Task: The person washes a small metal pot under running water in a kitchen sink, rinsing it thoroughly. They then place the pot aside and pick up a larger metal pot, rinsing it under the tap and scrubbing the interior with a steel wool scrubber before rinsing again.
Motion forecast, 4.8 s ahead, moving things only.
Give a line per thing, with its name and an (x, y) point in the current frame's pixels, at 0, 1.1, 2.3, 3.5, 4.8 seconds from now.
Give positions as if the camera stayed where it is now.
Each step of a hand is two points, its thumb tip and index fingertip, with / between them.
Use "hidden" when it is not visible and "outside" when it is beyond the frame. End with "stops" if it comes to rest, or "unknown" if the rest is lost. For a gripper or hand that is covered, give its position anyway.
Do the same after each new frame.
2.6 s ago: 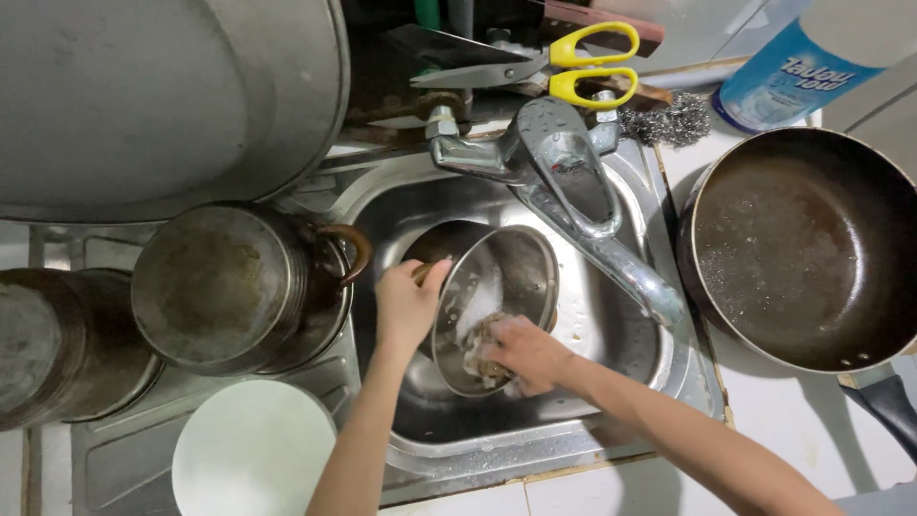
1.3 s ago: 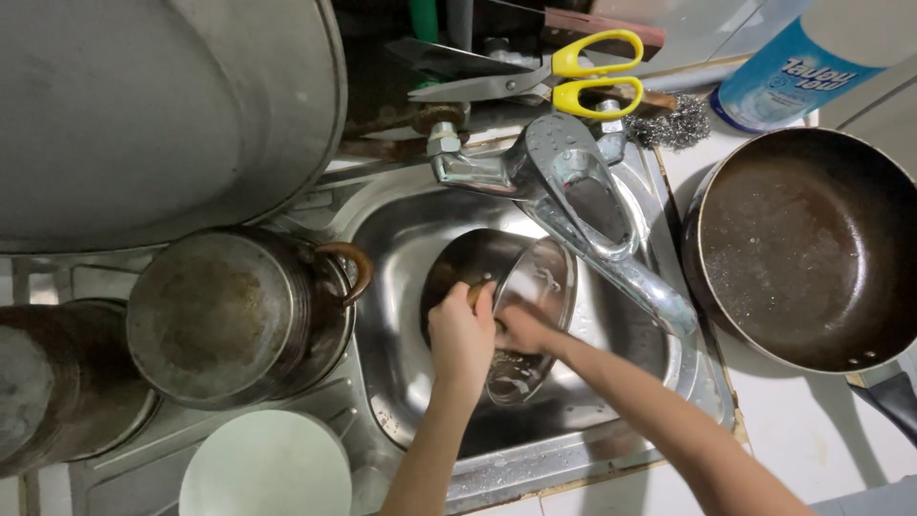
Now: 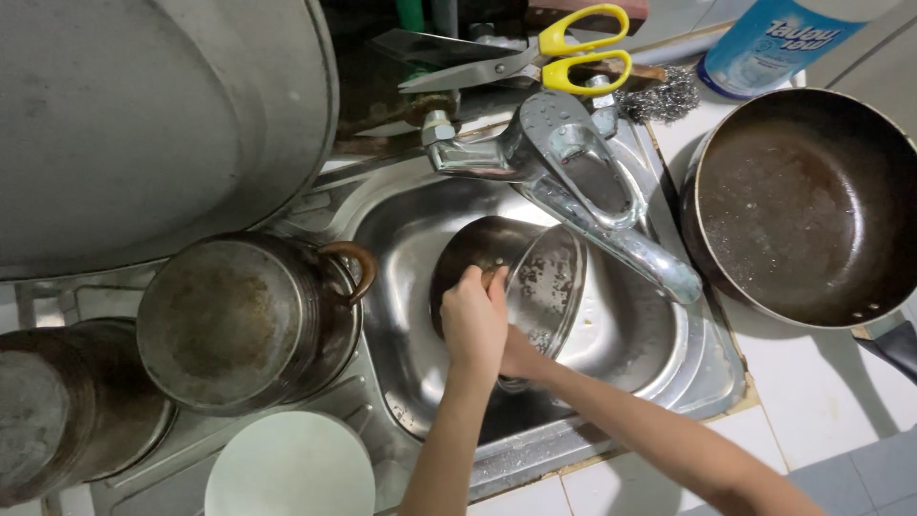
small steel pot with brown handles: (512, 294) (512, 298) (512, 291) (489, 290) (481, 286)
soapy beige scrubbing sponge: hidden (544, 268) (509, 331) (490, 275) (493, 271)
left hand: (502, 268)/(486, 287) (506, 268)/(490, 287) (503, 265)/(488, 286) (430, 307)/(437, 323) (413, 305)/(417, 321)
right hand: (478, 351)/(476, 329) (514, 257)/(493, 248) (502, 330)/(495, 318) (478, 285)/(483, 269) (504, 290)/(504, 288)

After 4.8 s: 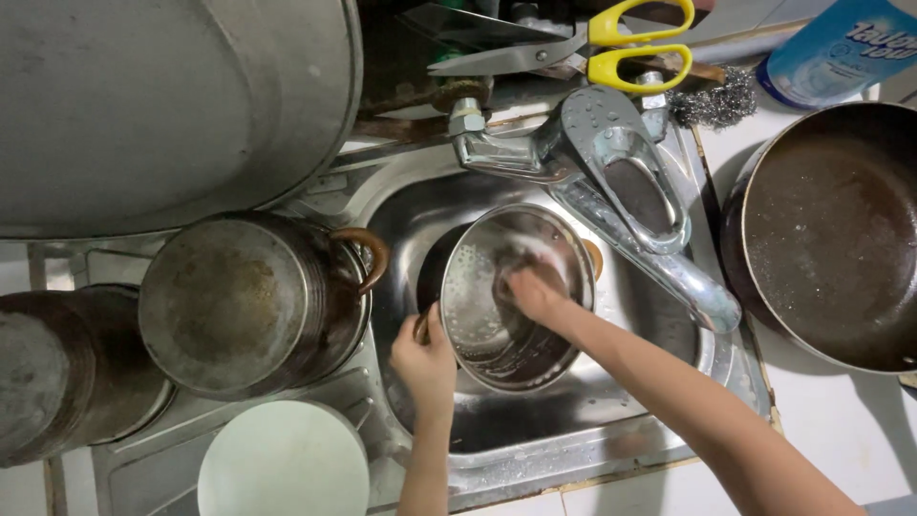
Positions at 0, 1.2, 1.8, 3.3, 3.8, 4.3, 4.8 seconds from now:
small steel pot with brown handles: (507, 297) (523, 294) (527, 293) (527, 291) (528, 294) (532, 298) (532, 300)
soapy beige scrubbing sponge: (516, 275) (516, 262) (526, 281) (483, 290) (530, 256) (529, 273) (528, 291)
left hand: (433, 309)/(436, 326) (456, 309)/(455, 319) (462, 309)/(461, 316) (461, 306)/(461, 314) (466, 305)/(465, 320) (478, 311)/(476, 322) (476, 312)/(475, 323)
right hand: (525, 297)/(525, 294) (505, 261)/(518, 253) (509, 284)/(514, 279) (460, 287)/(459, 283) (524, 303)/(519, 292) (472, 318)/(466, 323) (545, 277)/(532, 271)

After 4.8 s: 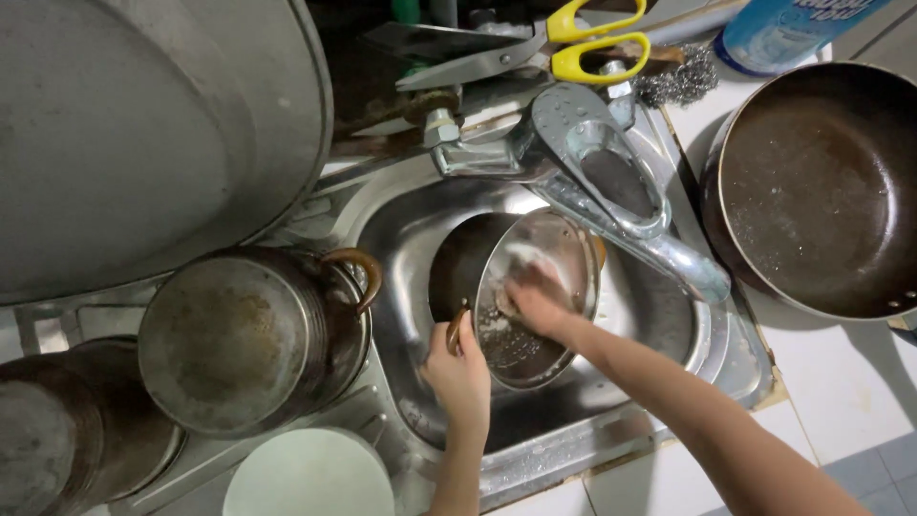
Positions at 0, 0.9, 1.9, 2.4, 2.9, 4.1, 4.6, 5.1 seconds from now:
soapy beige scrubbing sponge: (516, 287) (513, 304) (513, 359) (538, 276) hidden (484, 331) (517, 300) (497, 331)
left hand: (463, 314)/(464, 325) (476, 313)/(474, 326) (483, 319)/(480, 331) (476, 318)/(474, 329) (460, 322)/(460, 329) (463, 332)/(465, 334) stops
right hand: (531, 270)/(517, 266) (503, 314)/(508, 302) (511, 364)/(502, 346) (532, 276)/(504, 277) (453, 311)/(447, 316) (485, 335)/(479, 321) (513, 314)/(508, 295) (491, 335)/(487, 325)

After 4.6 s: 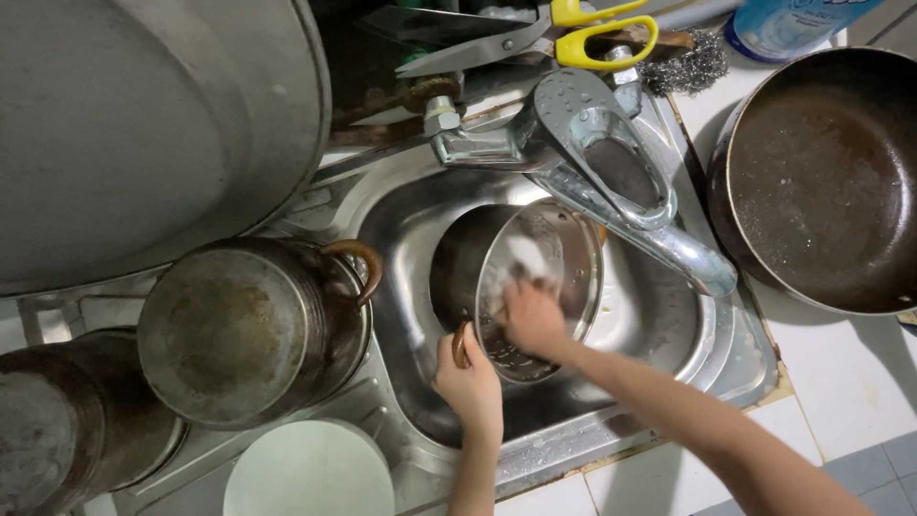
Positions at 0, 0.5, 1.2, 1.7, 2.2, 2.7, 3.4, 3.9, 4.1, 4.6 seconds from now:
small steel pot with brown handles: (519, 288) (514, 291) (520, 297) (526, 296) (522, 297) (525, 300) (522, 295) (531, 307) stops
soapy beige scrubbing sponge: (514, 294) (494, 325) (510, 322) (522, 319) (575, 260) (518, 356) (472, 333) (517, 380) (528, 376) (524, 349)
left hand: (467, 327)/(469, 332) (465, 328)/(465, 331) (480, 336)/(479, 343) (490, 336)/(488, 343) (489, 339)/(488, 345) (486, 343)/(484, 347) (437, 332)/(450, 340) (447, 203)/(449, 230) (476, 215)/(455, 247) (494, 231)/(480, 235)
right hand: (510, 308)/(505, 289) (488, 329)/(484, 319) (482, 346)/(480, 337) (507, 333)/(510, 320) (578, 309)/(566, 294) (518, 320)/(492, 326) (483, 361)/(469, 327) (558, 413)/(522, 379) (573, 409)/(532, 379) (540, 380)/(529, 343)

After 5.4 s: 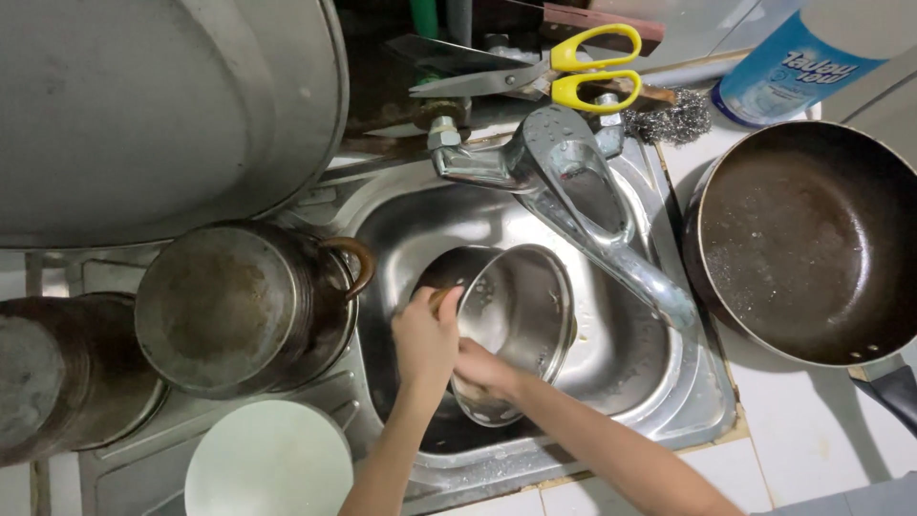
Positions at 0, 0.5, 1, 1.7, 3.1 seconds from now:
small steel pot with brown handles: (497, 328) (498, 335) (509, 324) (513, 327) (497, 306)
soapy beige scrubbing sponge: (471, 381) (497, 343) (521, 306) (554, 299) (482, 282)
left hand: (459, 289)/(447, 299) (453, 331)/(446, 333) (469, 333)/(463, 337) (472, 334)/(464, 337) (444, 311)/(444, 317)
right hand: (442, 349)/(438, 343) (441, 352)/(434, 353) (528, 288)/(507, 281) (576, 318)/(560, 301) (461, 248)/(446, 253)

